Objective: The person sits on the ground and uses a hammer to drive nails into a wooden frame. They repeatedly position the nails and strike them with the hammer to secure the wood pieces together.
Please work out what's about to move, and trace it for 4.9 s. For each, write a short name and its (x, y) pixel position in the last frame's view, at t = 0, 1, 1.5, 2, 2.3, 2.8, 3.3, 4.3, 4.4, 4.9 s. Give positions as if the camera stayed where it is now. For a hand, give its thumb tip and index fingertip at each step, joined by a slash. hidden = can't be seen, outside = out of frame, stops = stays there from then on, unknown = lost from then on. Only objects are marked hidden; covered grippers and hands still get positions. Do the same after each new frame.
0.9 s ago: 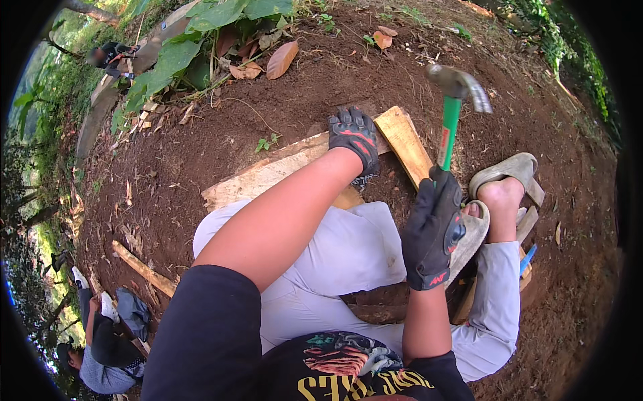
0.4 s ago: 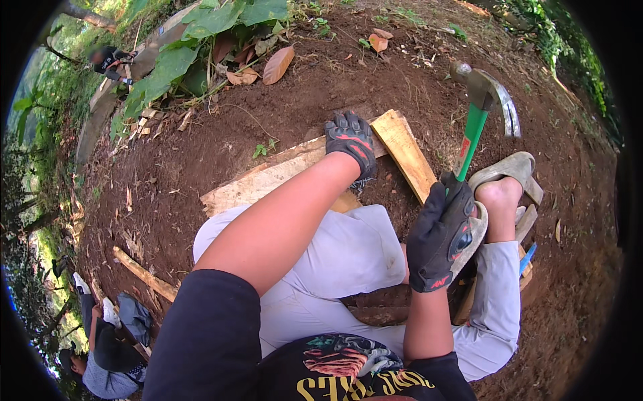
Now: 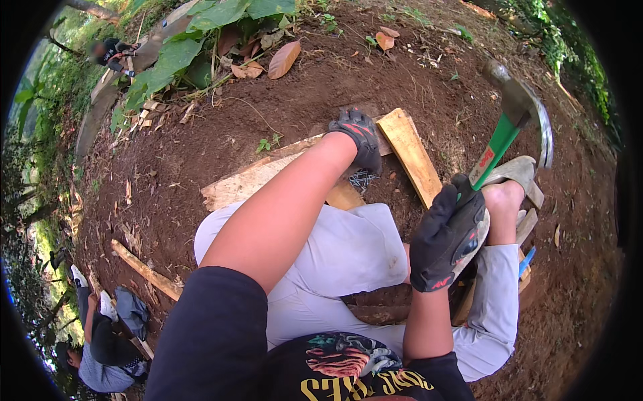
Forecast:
green-handled claw hammer: (499, 138) (416, 148) (453, 150) (430, 153) (435, 156) (430, 171) (425, 173) (451, 160) (471, 156) (461, 164)
short yellow wooden plank: (410, 154) (410, 154) (414, 155) (416, 154) (418, 157) (438, 165) (431, 166) stops
long weathered wooden plank: (294, 168) (294, 168) (303, 180) (309, 177) (304, 173) (314, 159) stops
left hand: (375, 168)/(364, 119) (378, 168)/(366, 115) (372, 161)/(363, 124) (394, 138)/(384, 120) (386, 149)/(378, 127) (395, 155)/(385, 131) (420, 145)/(406, 120) (405, 156)/(407, 127) stops
right hand: (442, 187)/(445, 181) (412, 191)/(418, 189) (421, 192)/(451, 188) (416, 193)/(438, 184) (418, 197)/(438, 191) (435, 206)/(455, 203) (429, 211)/(450, 209) (442, 206)/(445, 197) (449, 206)/(452, 197) (440, 210)/(450, 199)

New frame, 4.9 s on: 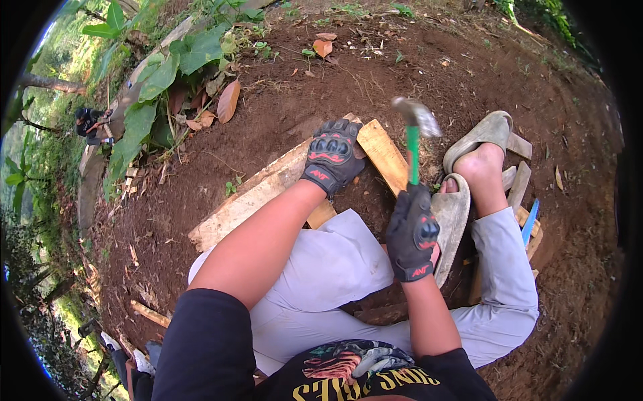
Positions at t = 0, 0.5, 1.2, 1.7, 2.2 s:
green-handled claw hammer: (413, 146) (405, 140) (400, 147) (401, 141) (394, 142)
short yellow wooden plank: (386, 160) (386, 160) (386, 160) (383, 159) (359, 166)
long weathered wooden plank: (273, 191) (273, 191) (273, 191) (275, 186) (293, 182)
left hand: (364, 154)/(356, 128) (360, 154)/(352, 127) (363, 153)/(353, 127) (356, 163)/(332, 133) (372, 162)/(350, 161)
right hand: (404, 200)/(413, 185) (402, 193)/(408, 185) (398, 197)/(408, 190) (381, 191)/(402, 169) (371, 186)/(387, 169)

